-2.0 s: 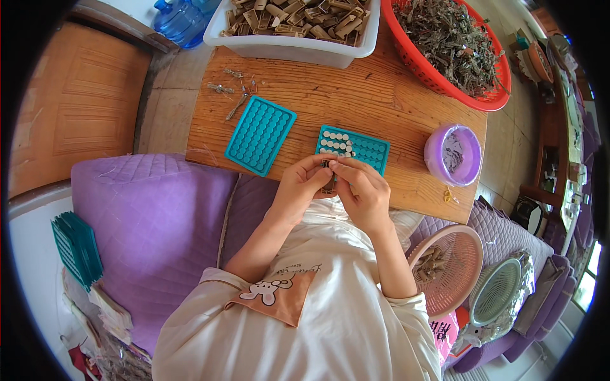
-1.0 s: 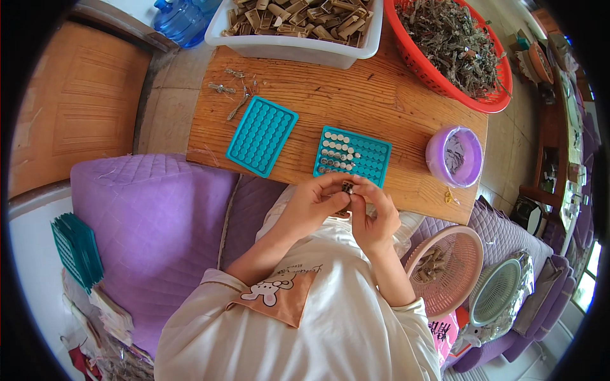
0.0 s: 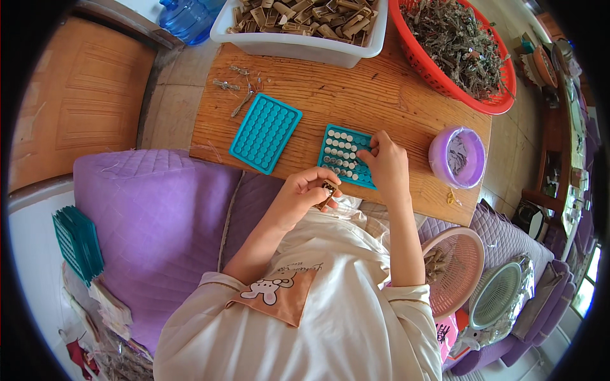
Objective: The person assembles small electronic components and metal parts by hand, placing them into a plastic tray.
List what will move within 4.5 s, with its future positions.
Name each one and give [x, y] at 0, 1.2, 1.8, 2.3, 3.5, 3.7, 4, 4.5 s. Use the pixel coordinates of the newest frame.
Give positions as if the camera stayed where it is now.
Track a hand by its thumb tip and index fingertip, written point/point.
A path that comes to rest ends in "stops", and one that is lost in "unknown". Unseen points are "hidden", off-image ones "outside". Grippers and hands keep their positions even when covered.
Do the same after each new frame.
tan plastic casing half with LED insert: [327, 192] [353, 190] [356, 201] [333, 185] [333, 155] [339, 159] [349, 163] [356, 183]
tan plastic casing cover: hidden hidden hidden hidden [364, 157] [365, 159] [367, 163] [356, 173]
left hand: [325, 191]/[337, 183] [355, 193]/[360, 175] [355, 209]/[362, 189] [336, 189]/[342, 182] [323, 154]/[328, 122] [335, 170]/[339, 134] [353, 179]/[352, 143] [369, 191]/[364, 156]
right hand: [362, 153]/[376, 148] [361, 190]/[372, 191] [361, 204]/[361, 184] [302, 24]/[309, 19] [371, 171]/[378, 153] [365, 173]/[374, 157] [364, 180]/[371, 163] [349, 186]/[357, 177]

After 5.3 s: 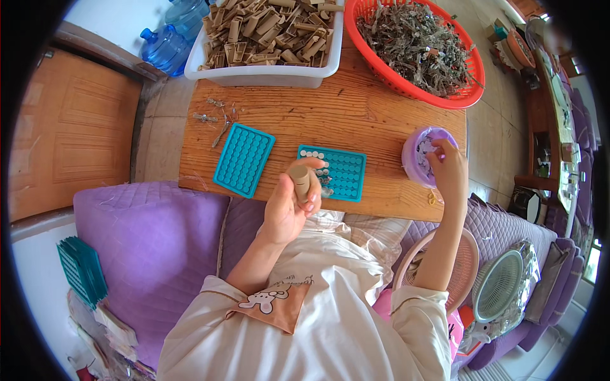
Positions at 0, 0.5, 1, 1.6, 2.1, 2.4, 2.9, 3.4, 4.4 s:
tan plastic casing half with LED insert: [301, 184] [324, 187] [330, 193] [338, 199] [345, 202] [357, 212] [355, 212] [361, 206] hidden
tan plastic casing cover: [302, 179] [326, 185] [332, 192] [340, 198] [347, 201] [359, 211] [356, 212] [362, 206] hidden
left hand: [282, 174]/[318, 165] [309, 178]/[329, 168] [316, 180]/[340, 176] [327, 186]/[349, 182] [334, 184]/[354, 185] [344, 192]/[368, 197] [345, 196]/[364, 198] [355, 193]/[371, 196] [243, 49]/[232, 51]
right hand: [430, 154]/[434, 144] [424, 155]/[426, 146] [443, 149]/[442, 144] [444, 150]/[438, 143] [448, 151]/[446, 145] [385, 181]/[386, 178] [367, 198]/[368, 197] [375, 198]/[374, 193] [461, 219]/[458, 212]

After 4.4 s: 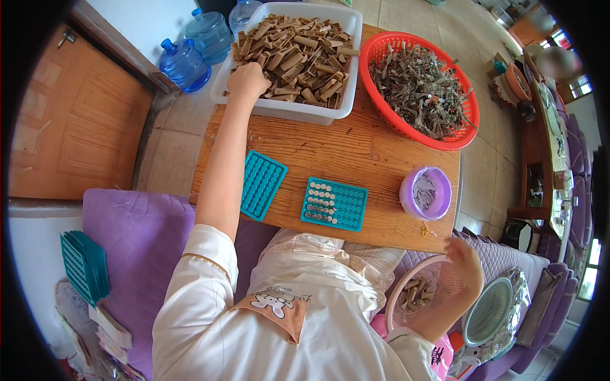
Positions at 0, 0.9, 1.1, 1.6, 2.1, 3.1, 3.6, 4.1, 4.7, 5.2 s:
tan plastic casing half: hidden hidden hidden hidden hidden hidden [298, 296] [289, 260] [290, 237] [322, 210]
LED wire component with metal contacts: hidden hidden hidden hidden hidden hidden [479, 16] [494, 23] [513, 35] [406, 195]
left hand: [265, 80]/[255, 80] outside outside outside outside [309, 327]/[321, 336] [325, 296]/[332, 296] [308, 260]/[310, 260] [307, 235]/[310, 233] [339, 216]/[340, 207]
right hand: [451, 249]/[449, 243] [469, 71]/[468, 67] [508, 68]/[502, 61] [477, 81]/[472, 76] [476, 88]/[468, 82] [458, 44]/[452, 42] [516, 3]/outside unknown

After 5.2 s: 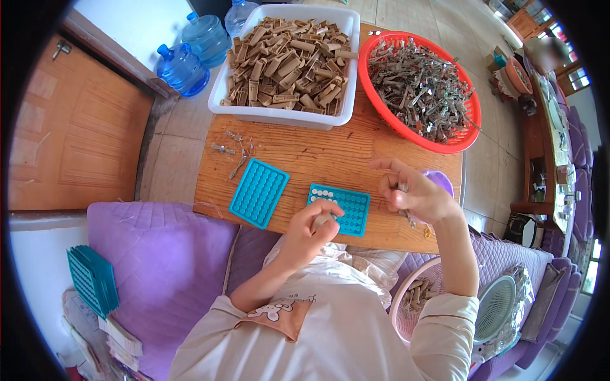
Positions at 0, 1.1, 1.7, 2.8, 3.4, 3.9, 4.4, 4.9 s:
tan plastic casing half: [322, 221] [357, 256] hidden [326, 254] [334, 251] [329, 245] [329, 243] [323, 235]
LED wire component with metal contacts: [405, 205] [360, 251] hidden [353, 253] [343, 253] [338, 249] [329, 243] [323, 234]
left hand: [339, 226]/[340, 217] [360, 267]/[353, 261] [354, 274]/[362, 267] [341, 252]/[340, 236] [338, 260]/[342, 237] [333, 252]/[335, 227] [327, 246]/[323, 223] [322, 239]/[319, 222]
right hand: [390, 194]/[372, 173] [400, 250]/[396, 250] [366, 269]/[367, 257] [356, 261]/[362, 253] [346, 263]/[353, 260] [344, 257]/[345, 244] [339, 255]/[344, 239] [327, 246]/[331, 223]

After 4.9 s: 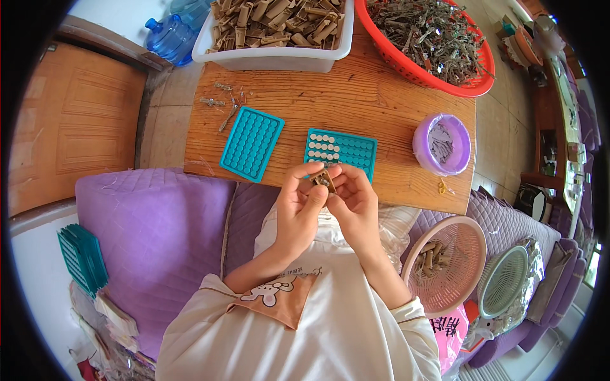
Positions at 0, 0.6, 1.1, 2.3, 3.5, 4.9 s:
tan plastic casing half: [324, 182] [296, 180] [304, 184] [304, 192] [321, 197] [323, 197]
LED wire component with metal contacts: [324, 181] [296, 179] [303, 182] [304, 189] hidden [323, 194]
left hand: [322, 186]/[319, 166] [293, 174]/[297, 162] [303, 178]/[308, 165] [304, 185]/[313, 176] [319, 188]/[329, 179] [324, 193]/[334, 185]
right hand: [330, 197]/[334, 169] [345, 149]/[346, 136] [339, 151]/[339, 138] [341, 161]/[340, 153] [332, 194]/[329, 189] [352, 176]/[352, 168]

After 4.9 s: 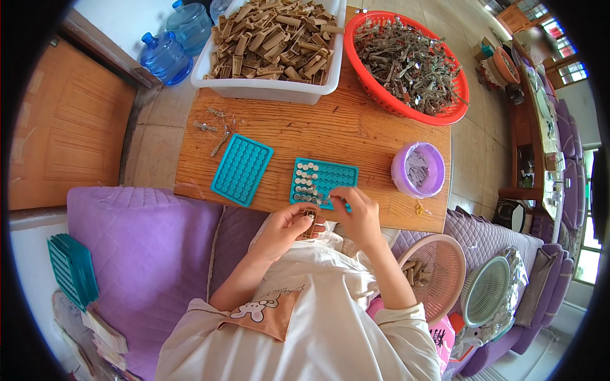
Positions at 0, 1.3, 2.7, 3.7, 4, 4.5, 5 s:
tan plastic casing half: [309, 221] [326, 230] [266, 184] [297, 182] [305, 184] [304, 184] [282, 161]
LED wire component with metal contacts: [309, 218] hidden [266, 182] hidden hidden hidden hidden
tan plastic casing cover: hidden hidden [285, 59] [312, 182] [314, 184] [310, 181] [287, 159]
left hand: [310, 217]/[319, 210] [329, 232]/[334, 223] [258, 176]/[270, 165] [300, 192]/[298, 168] [305, 196]/[305, 171] [295, 194]/[302, 173] [279, 172]/[287, 152]
right hand: [336, 202]/[336, 194] [336, 231]/[334, 218] [276, 72]/[281, 62] [308, 197]/[313, 183] [315, 199]/[319, 185] [310, 200]/[316, 185] unknown

